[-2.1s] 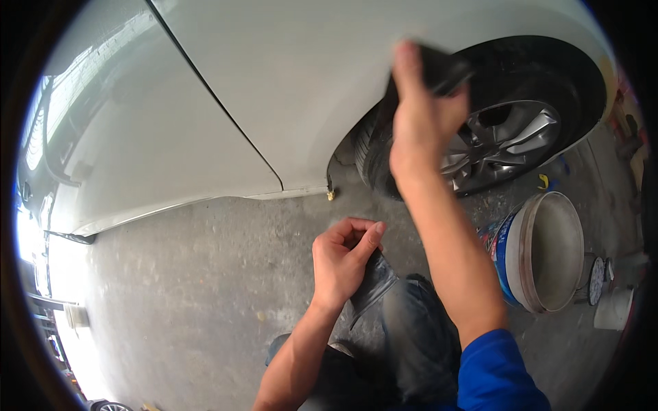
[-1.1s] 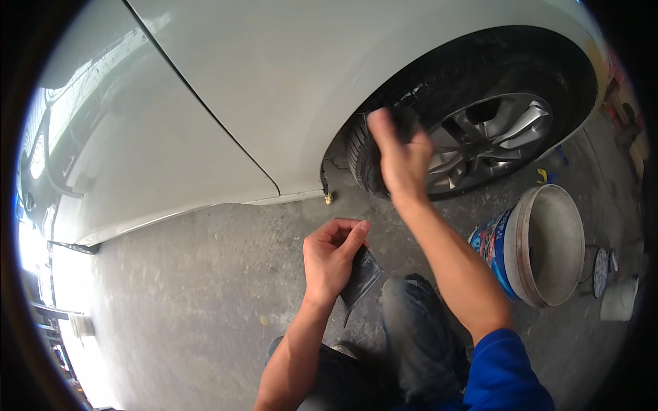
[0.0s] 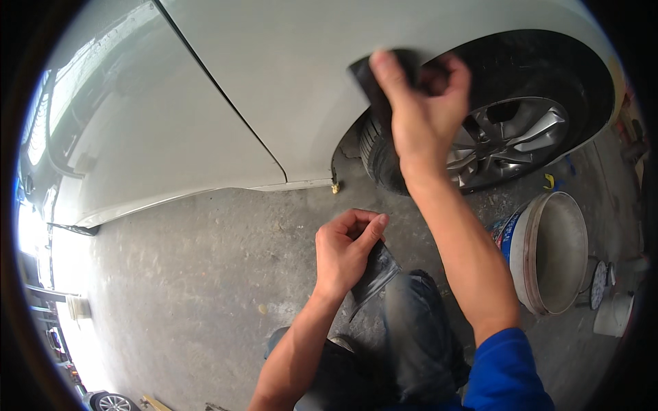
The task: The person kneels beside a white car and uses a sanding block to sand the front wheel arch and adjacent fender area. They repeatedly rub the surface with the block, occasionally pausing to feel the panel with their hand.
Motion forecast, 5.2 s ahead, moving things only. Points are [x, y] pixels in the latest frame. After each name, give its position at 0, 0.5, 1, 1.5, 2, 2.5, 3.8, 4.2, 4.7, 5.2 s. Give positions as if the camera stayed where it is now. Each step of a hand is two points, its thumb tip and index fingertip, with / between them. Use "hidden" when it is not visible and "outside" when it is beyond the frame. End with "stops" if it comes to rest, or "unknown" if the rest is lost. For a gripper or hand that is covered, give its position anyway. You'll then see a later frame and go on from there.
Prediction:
large black sandpaper sheet: [382, 84] [412, 95] [417, 70] [419, 56] [421, 80] [418, 92] [401, 95] [444, 56] [397, 87] [407, 185]
left hand: [383, 218]/[378, 223] [376, 218]/[372, 225] [376, 216]/[373, 222] [381, 221]/[377, 228] [379, 219]/[375, 226] [379, 222]/[374, 227] [393, 214]/[386, 220] [380, 218]/[375, 223] [379, 216]/[375, 223] [388, 213]/[375, 205]
right hand: [373, 52]/[427, 45] [401, 62]/[407, 73] [416, 37]/[445, 54] [422, 19]/[451, 41] [420, 40]/[418, 49] [409, 62]/[414, 66] [382, 58]/[414, 50] [418, 21]/[443, 26] [382, 59]/[421, 49] [407, 153]/[406, 151]

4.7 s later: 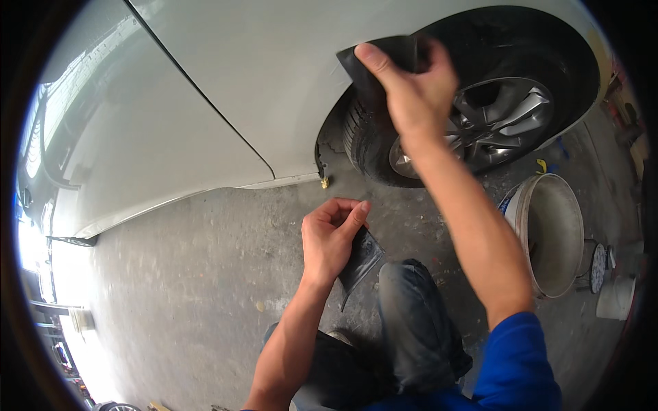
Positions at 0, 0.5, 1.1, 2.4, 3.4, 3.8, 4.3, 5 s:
large black sandpaper sheet: [376, 74] [393, 171] [407, 199] [392, 134] [402, 48] [423, 32] [414, 38] [415, 50]
small dark gray sandpaper sheet: [361, 259] [362, 254] [347, 255] [365, 263] [357, 257] [361, 257] [357, 256] [365, 252]
left hand: [367, 203]/[364, 210] [377, 200]/[364, 193] [368, 201]/[374, 189] [379, 216]/[366, 217] [369, 206]/[363, 208] [373, 205]/[366, 208] [371, 205]/[363, 208] [376, 200]/[367, 205]
right hand: [358, 47]/[399, 36] [392, 139]/[392, 137] [391, 203]/[386, 181] [383, 114]/[377, 109] [382, 19]/[426, 32] [397, 5]/[435, 21] outside/[438, 12] [387, 21]/[421, 28]

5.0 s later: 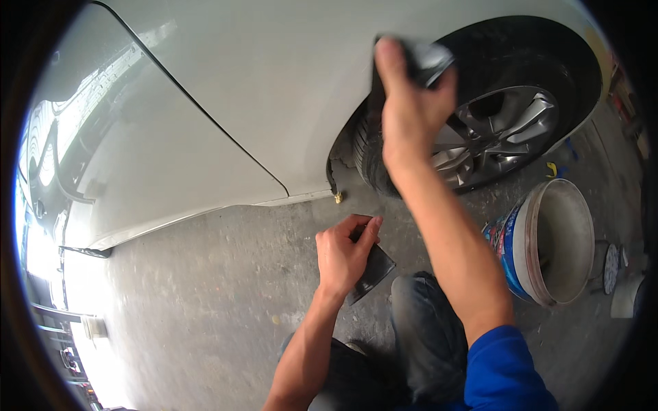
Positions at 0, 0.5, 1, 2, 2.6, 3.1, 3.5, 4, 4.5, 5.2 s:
large black sandpaper sheet: [405, 72] [414, 64] [409, 71] [396, 102] [390, 95] [383, 102] [413, 66] [376, 109] [368, 107] [376, 84]
small dark gray sandpaper sheet: [371, 269] [367, 274] [363, 273] [357, 274] [356, 275] [355, 273] [355, 277] [355, 271] [351, 274] [353, 278]
left hand: [379, 219]/[372, 224] [375, 220]/[369, 224] [370, 219]/[363, 224] [361, 223]/[355, 228] [364, 221]/[358, 226] [357, 221]/[352, 225] [357, 224]/[352, 228] [359, 220]/[353, 225] [353, 222]/[349, 227] [356, 225]/[351, 229]
right hand: [375, 48]/[410, 47] [383, 50]/[390, 51] [378, 49]/[387, 53] [382, 68]/[390, 74] [367, 60]/[385, 66] [378, 57]/[381, 64] [391, 47]/[394, 53] [377, 80]/[380, 81] [381, 69]/[377, 81] [374, 61]/[389, 68]

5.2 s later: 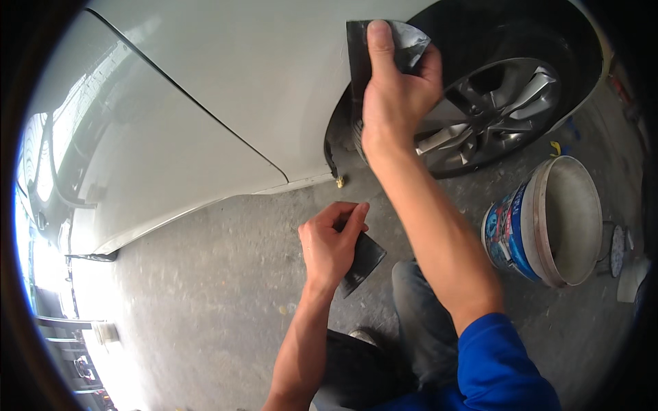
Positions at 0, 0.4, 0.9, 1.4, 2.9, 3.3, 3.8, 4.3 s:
large black sandpaper sheet: [376, 55] [358, 84] [364, 87] [356, 82] [397, 57] [371, 126] [566, 208] [514, 156]
small dark gray sandpaper sheet: [361, 261] [358, 258] [356, 259] [360, 256] [366, 257] [371, 250] [407, 239] [548, 214]
left hand: [363, 206]/[358, 210] [358, 206]/[353, 212] [357, 206]/[352, 211] [359, 203]/[353, 209] [366, 205]/[361, 210] [375, 196]/[368, 203] [408, 181]/[397, 192] [544, 163]/[526, 185]
right hand: [373, 31]/[389, 40] [357, 44]/[388, 47] [359, 50]/[396, 51] [348, 48]/[379, 51] [378, 30]/[404, 34] [367, 95]/[375, 98] [570, 194]/[558, 192] [533, 245]/[518, 211]

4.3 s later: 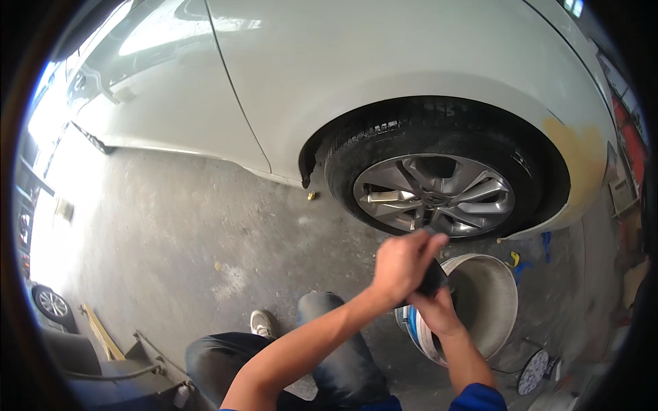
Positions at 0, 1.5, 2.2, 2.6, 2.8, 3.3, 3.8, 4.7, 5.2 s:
large black sandpaper sheet: [430, 228] [468, 157] [327, 125] [378, 110] [334, 131] [335, 122] [337, 94] [348, 73] [331, 74]
left hand: [441, 238]/[422, 250] [309, 285]/[306, 277] [310, 277]/[308, 271] [259, 286]/[259, 280] [287, 265]/[287, 260] [280, 257]/[280, 250] [260, 258]/[260, 251] [261, 257]/[260, 254] [261, 253]/[260, 248]
right hand: [413, 301]/[415, 271] [477, 140]/[466, 123] [358, 130]/[313, 118] [395, 132]/[356, 108] [360, 135]/[321, 117] [357, 137]/[322, 115] [360, 108]/[318, 86] [362, 92]/[329, 66] [350, 88]/[319, 64]

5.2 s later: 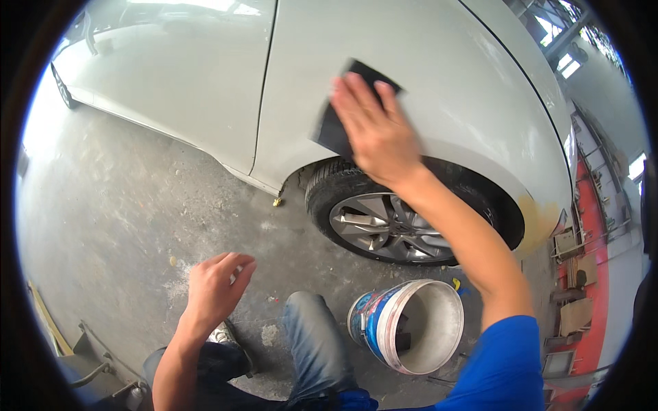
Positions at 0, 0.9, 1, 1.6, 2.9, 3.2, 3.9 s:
large black sandpaper sheet: [356, 109] [350, 71] [342, 68] [422, 68] [518, 123] [407, 31] [398, 19]
left hand: [248, 269]/[247, 264] [246, 264]/[245, 259] [244, 263]/[243, 258] [235, 265]/[233, 259] [237, 268]/[235, 263] [248, 261]/[245, 255] [240, 265]/[238, 260]
right hand: [368, 127]/[348, 96] [353, 89]/[336, 51] [359, 92]/[338, 54] [407, 104]/[424, 53] [492, 132]/[504, 99] [396, 74]/[409, 23] [384, 58]/[397, 6]

